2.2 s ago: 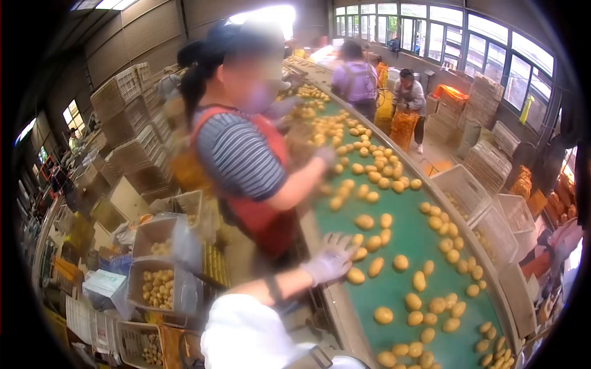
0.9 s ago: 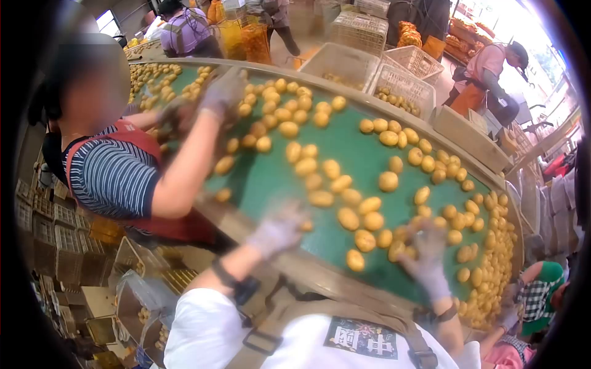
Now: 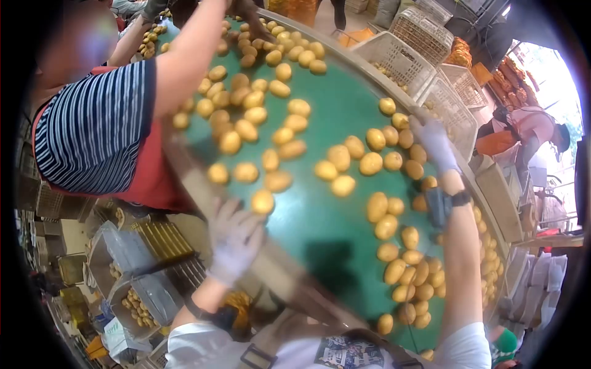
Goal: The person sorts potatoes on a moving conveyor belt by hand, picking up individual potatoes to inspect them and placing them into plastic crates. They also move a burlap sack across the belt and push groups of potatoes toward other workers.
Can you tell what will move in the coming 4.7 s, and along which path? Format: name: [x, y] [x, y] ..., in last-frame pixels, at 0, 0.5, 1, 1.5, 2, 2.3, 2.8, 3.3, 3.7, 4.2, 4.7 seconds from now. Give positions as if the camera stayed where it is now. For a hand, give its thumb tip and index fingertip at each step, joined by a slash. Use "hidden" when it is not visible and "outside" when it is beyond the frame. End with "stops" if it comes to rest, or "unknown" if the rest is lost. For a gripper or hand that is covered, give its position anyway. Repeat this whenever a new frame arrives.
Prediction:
handful of yellow potatoes: hidden hidden hidden hidden [415, 295] [434, 314] hidden hidden hidden hidden hidden
left hand: [259, 229]/[263, 218] [267, 244]/[271, 234] [343, 255]/[351, 247] [295, 200]/[309, 186] [399, 299]/[420, 275] [422, 309]/[442, 288] [380, 316]/[402, 309] [336, 288]/[340, 284] [270, 228]/[277, 216] [285, 246]/[290, 237] [274, 186]/[277, 178]
right hand: [406, 122]/[406, 116] [402, 240]/[403, 216] [437, 311]/[450, 296] [461, 309]/[474, 302] [410, 304]/[418, 275] [448, 313]/[437, 286] [521, 285]/[532, 281] [456, 281]/[469, 267] [436, 222]/[442, 198] [391, 218]/[388, 200] [457, 292]/[467, 283]

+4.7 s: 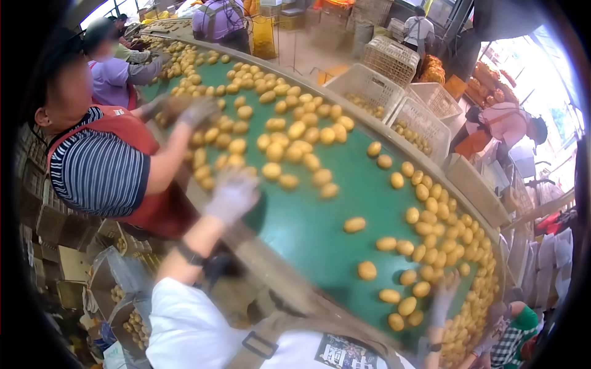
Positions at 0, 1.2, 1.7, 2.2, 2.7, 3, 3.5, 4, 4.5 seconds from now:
yellow potato: [450, 280] [429, 273] [459, 290] [495, 310] hidden hidden hidden hidden hidden
handful of yellow potatoes: hidden hidden hidden hidden hidden hidden hidden [434, 212] [373, 260]
left hand: [257, 189]/[259, 183] [310, 127]/[306, 122] [402, 236]/[413, 217] [364, 293]/[384, 270] [339, 301]/[361, 284] [354, 304]/[379, 297] [275, 208]/[282, 199] [302, 239]/[309, 223] [374, 258]/[378, 235]
right hand: [442, 275]/[452, 267] [420, 274]/[430, 263] [422, 241]/[395, 219] [485, 317]/[501, 295] [525, 277]/[537, 276] [454, 256]/[466, 253] [401, 235]/[402, 221] [429, 214]/[436, 203] [366, 265]/[386, 238]

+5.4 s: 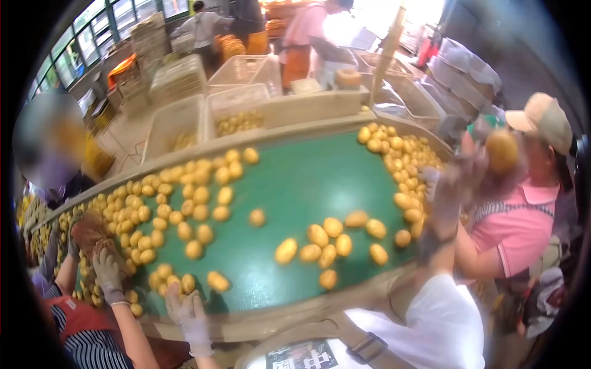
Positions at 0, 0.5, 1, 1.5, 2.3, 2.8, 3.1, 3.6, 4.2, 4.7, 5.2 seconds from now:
left hand: [193, 302]/[192, 295] [237, 298]/[233, 282] [191, 305]/[180, 291] [228, 298]/[223, 280] [190, 306]/[177, 293] [187, 306]/[176, 295] [192, 310]/[182, 299] [188, 311]/[180, 301] [193, 310]/[184, 300] [203, 315]/[186, 298] [190, 315]/[175, 300]
right hand: [433, 134]/[456, 105] [318, 194]/[314, 178] [232, 213]/[230, 205] [401, 98]/[408, 84] [225, 206]/[217, 187] [204, 184]/[202, 179] [260, 198]/[246, 191] [385, 112]/[390, 100] [302, 188]/[299, 172] [210, 289]/[203, 284] [221, 172]/[220, 158]

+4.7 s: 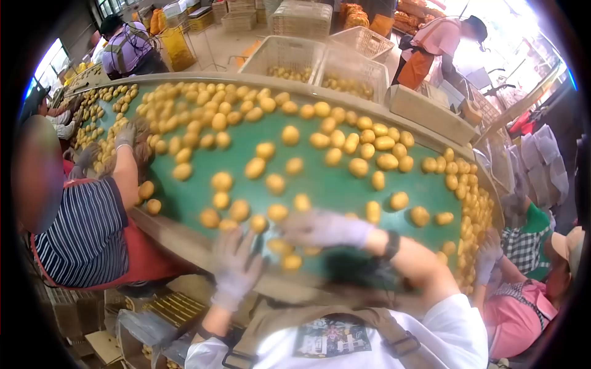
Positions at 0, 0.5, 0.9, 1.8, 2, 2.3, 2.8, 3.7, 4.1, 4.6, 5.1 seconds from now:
yellow potato: hidden hidden hidden hidden hidden hidden hidden hidden [273, 214] [373, 226] hidden
left hand: [258, 258]/[252, 233] [244, 252]/[237, 230] [259, 257]/[255, 236] [321, 275]/[327, 255] [242, 237]/[235, 218] [240, 245]/[232, 228] [226, 241]/[225, 234] [225, 235]/[223, 220] [273, 225]/[272, 200] [304, 250]/[311, 227] [279, 259]/[288, 237]
right hand: [290, 238]/[281, 229] [341, 130]/[343, 115] [419, 173]/[424, 154] [349, 246]/[339, 231] [421, 164]/[428, 149] [331, 196]/[334, 176] [279, 124]/[277, 118] [297, 193]/[292, 176] [345, 198]/[342, 177] [368, 237]/[362, 209] [525, 161]/[534, 150]

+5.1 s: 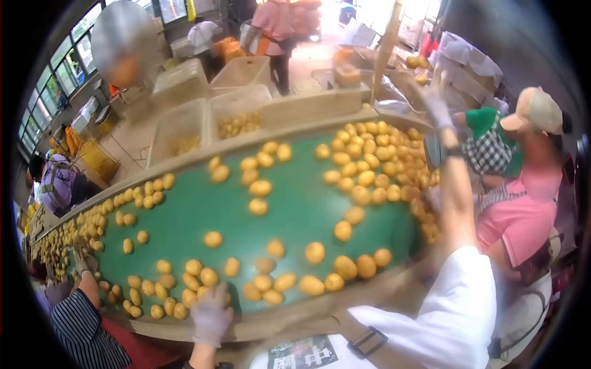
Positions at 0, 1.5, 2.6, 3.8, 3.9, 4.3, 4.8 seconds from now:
left hand: [229, 309]/[224, 288] [229, 296]/[222, 279] [191, 315]/[185, 307] [156, 269]/[144, 254] [159, 251]/[149, 235] [201, 268]/[202, 254] [174, 313]/[167, 305]
right hand: [408, 81]/[413, 63] [411, 82]/[422, 60] [232, 255]/[216, 243] [242, 255]/[225, 231] [243, 250]/[231, 230] [293, 205]/[282, 186] [166, 260]/[156, 254]

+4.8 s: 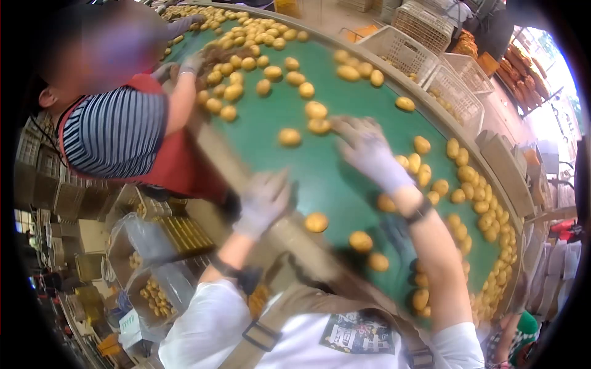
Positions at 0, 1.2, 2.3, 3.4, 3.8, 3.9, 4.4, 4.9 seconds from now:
left hand: [284, 184]/[289, 171] [333, 76]/[330, 56] [428, 208]/[457, 195] [326, 233]/[336, 206] [311, 218]/[313, 202] [307, 215]/[309, 199] [304, 204]/[306, 193] [295, 203]/[298, 191]
right hand: [341, 140]/[337, 124] [472, 250]/[455, 233] [457, 256]/[456, 219] [437, 205]/[446, 188] [436, 180]/[437, 168] [370, 206]/[376, 181] [431, 134]/[432, 125] [418, 160]/[419, 149]

